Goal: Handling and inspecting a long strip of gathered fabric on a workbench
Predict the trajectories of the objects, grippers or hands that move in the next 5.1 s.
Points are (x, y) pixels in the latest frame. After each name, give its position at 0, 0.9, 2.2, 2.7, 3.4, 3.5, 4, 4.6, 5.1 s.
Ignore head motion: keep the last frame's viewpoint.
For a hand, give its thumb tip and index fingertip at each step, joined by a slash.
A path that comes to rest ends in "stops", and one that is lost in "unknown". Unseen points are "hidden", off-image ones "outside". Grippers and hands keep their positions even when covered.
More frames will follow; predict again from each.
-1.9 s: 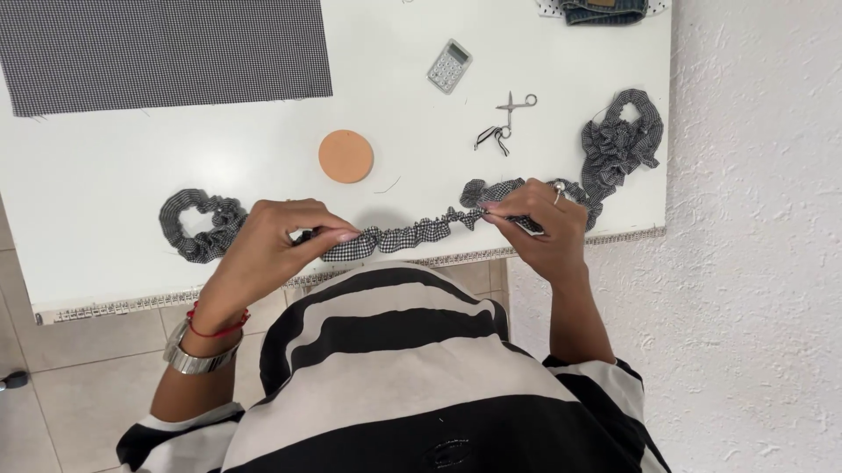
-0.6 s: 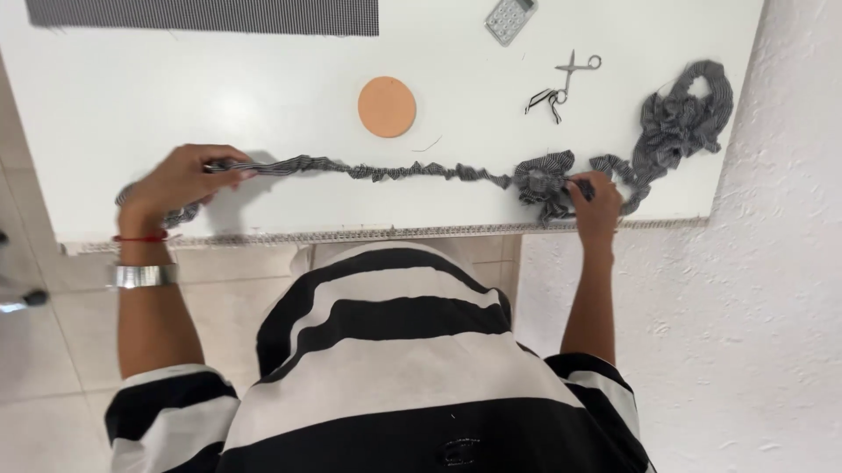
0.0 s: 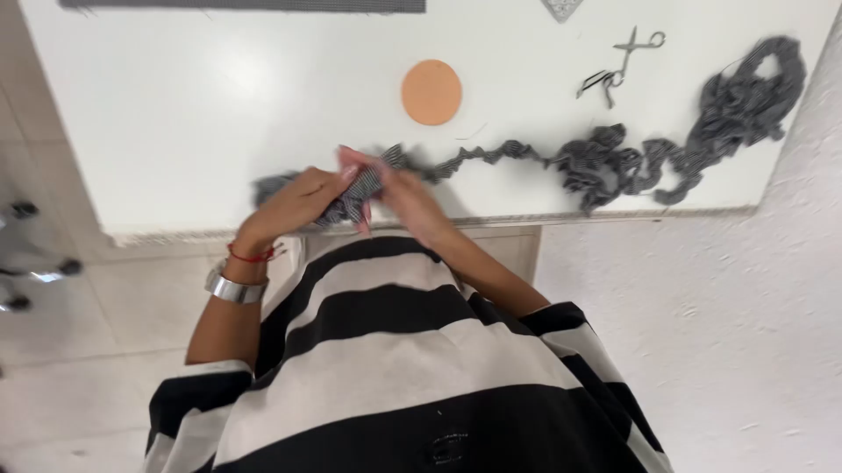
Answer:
long gathered gingham fabric strip: (460, 159) (438, 178) (451, 153) (437, 161) (439, 163) (443, 174) (454, 144) (437, 157) (441, 152)
left hand: (365, 186)/(353, 214) (348, 195)/(338, 167) (363, 193)/(370, 192) (359, 186)/(357, 213) (344, 171)/(359, 213) (348, 181)/(373, 206) (338, 179)/(316, 213) (338, 218)/(340, 216) (344, 203)/(346, 228)
right hand: (385, 161)/(351, 165) (413, 170)/(392, 165) (411, 161)/(370, 132) (399, 160)/(348, 150) (380, 178)/(359, 173) (401, 160)/(369, 154) (444, 148)/(410, 138) (376, 172)/(365, 121) (392, 167)/(361, 131)

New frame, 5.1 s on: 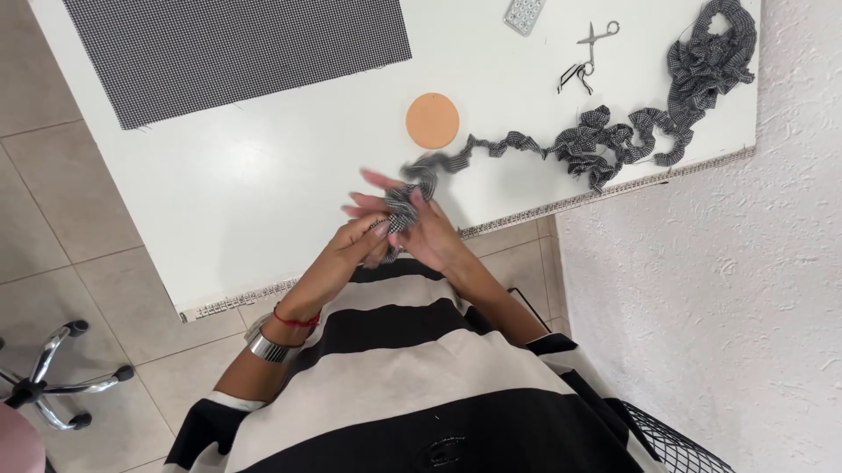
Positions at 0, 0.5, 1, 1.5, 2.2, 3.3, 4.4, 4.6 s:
long gathered gingham fabric strip: (455, 162) (463, 166) (440, 170) (437, 174) (444, 181) (445, 168) (470, 167) (458, 162)
left hand: (383, 225)/(390, 246) (371, 244)/(389, 241) (390, 213)/(372, 186) (377, 212)/(390, 197) (364, 220)/(366, 225) (371, 229)/(396, 212) (412, 210)/(411, 186) (397, 195)/(393, 203)
right hand: (416, 185)/(382, 163) (432, 167)/(415, 142) (374, 183)/(368, 146) (388, 187)/(366, 155) (415, 178)/(365, 166) (407, 189)/(407, 183) (433, 181)/(438, 172) (414, 186)/(422, 171)

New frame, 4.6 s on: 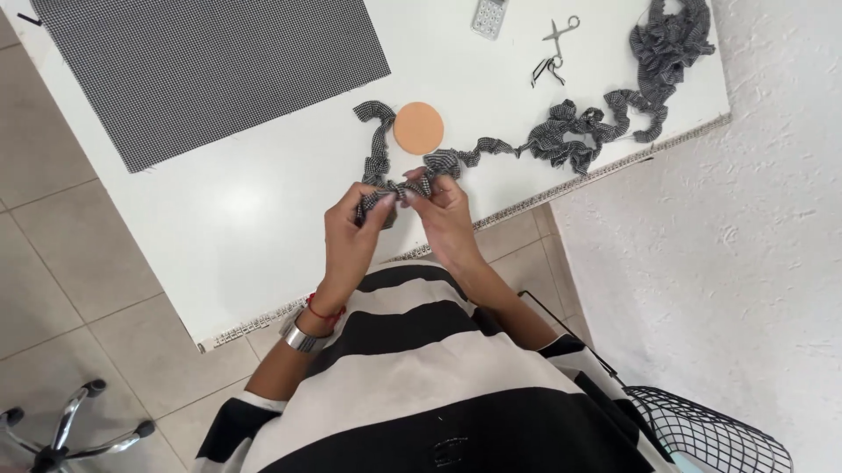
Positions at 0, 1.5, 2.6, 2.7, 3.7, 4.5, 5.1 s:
long gathered gingham fabric strip: (447, 160) (449, 168) (454, 160) (457, 161) (459, 160) (464, 146) (468, 154)
left hand: (393, 198)/(390, 206) (392, 192)/(393, 189) (376, 194)/(388, 190) (380, 195)/(391, 188) (393, 198)/(399, 194) (405, 190)/(411, 199) (414, 197)/(422, 203)
right hand: (409, 191)/(414, 175) (421, 169)/(400, 176) (428, 177)/(421, 166) (424, 178)/(421, 167) (434, 173)/(421, 164) (452, 168)/(432, 157) (442, 177)/(423, 151)

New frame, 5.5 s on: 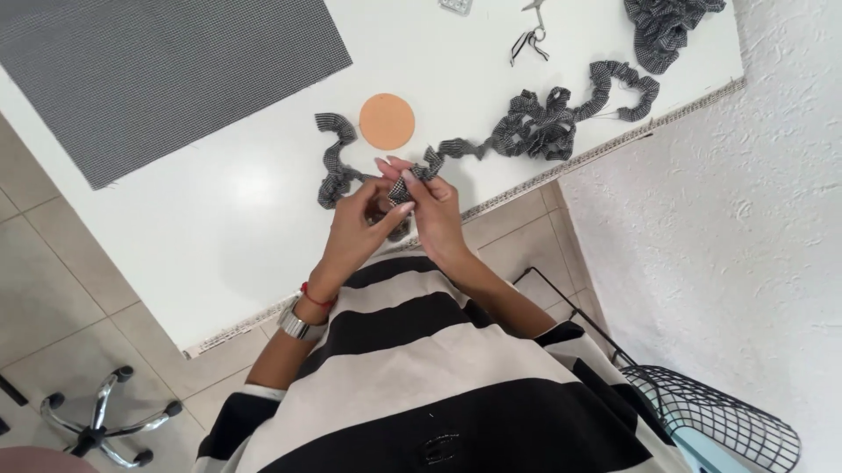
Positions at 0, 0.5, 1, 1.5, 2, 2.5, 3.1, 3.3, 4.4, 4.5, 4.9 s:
long gathered gingham fabric strip: (434, 159) (452, 152) (448, 170) (475, 163) (472, 150) (452, 159) (464, 151) (472, 147) (468, 158) (465, 149) (454, 163)
left hand: (406, 209)/(398, 197) (381, 197)/(388, 208) (376, 204)/(380, 208) (439, 195)/(442, 205) (440, 187)/(447, 192) (441, 182)/(452, 199) (444, 189)/(456, 196) (443, 190)/(457, 202) (449, 198)/(454, 214) (444, 192)/(452, 216) (442, 188)/(453, 210)
right hand: (401, 175)/(389, 161) (473, 137)/(451, 121) (499, 150)/(486, 144) (482, 175)/(442, 170) (484, 145)/(448, 136) (444, 171)/(417, 163) (462, 159)/(427, 155) (472, 160)/(427, 150) (471, 157)/(433, 158) (462, 167)/(424, 171) (434, 199)/(442, 214)

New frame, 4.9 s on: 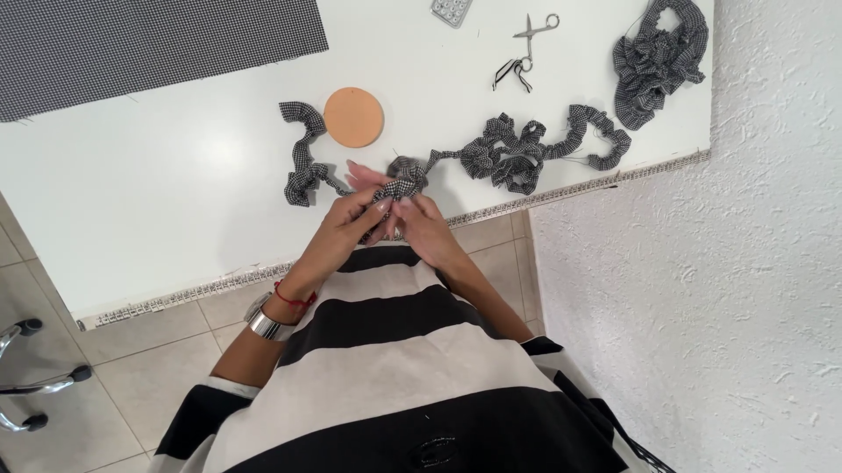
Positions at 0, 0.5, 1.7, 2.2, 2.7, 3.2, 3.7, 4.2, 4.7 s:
long gathered gingham fabric strip: (410, 172) (420, 150) (429, 156) (425, 160) (404, 168) (415, 157) (419, 161) (426, 154) (431, 152)
left hand: (390, 196)/(398, 222) (398, 205)/(402, 183) (385, 218)/(398, 195) (373, 198)/(382, 206) (371, 196)/(385, 190) (371, 194)/(386, 185) (385, 194)/(391, 195) (389, 200)/(395, 203) (394, 203)/(401, 191)
right hand: (385, 205)/(389, 223) (421, 173)/(403, 160) (436, 164)/(419, 157) (446, 165)/(432, 155) (375, 188)/(358, 173) (395, 176)/(370, 193) (407, 171)/(381, 168) (420, 169)/(402, 168) (428, 167)/(406, 167)

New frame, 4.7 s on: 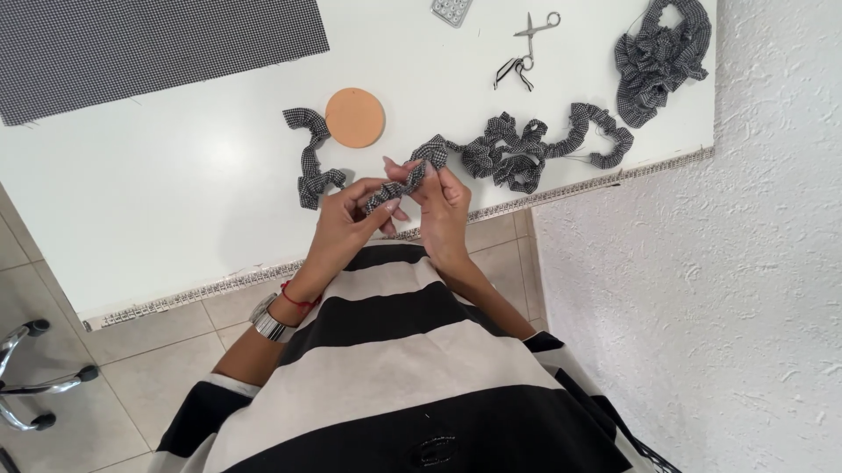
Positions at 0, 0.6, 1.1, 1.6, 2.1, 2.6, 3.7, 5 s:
long gathered gingham fabric strip: (432, 152) (421, 162) (412, 163) (416, 156) (423, 151) (426, 148) (435, 143) (386, 152)
left hand: (395, 203)/(401, 192) (383, 202)/(389, 200) (386, 193)/(393, 192) (391, 208)/(398, 206) (388, 213)/(394, 208) (379, 220)/(378, 206) (360, 224)/(358, 225) (307, 226)/(311, 218)
right hand: (429, 168)/(407, 168) (419, 176)/(398, 182) (392, 179)/(375, 184) (414, 169)/(389, 176) (432, 162)/(410, 170) (441, 157)/(424, 161) (470, 159)/(454, 159) (315, 203)/(305, 189)

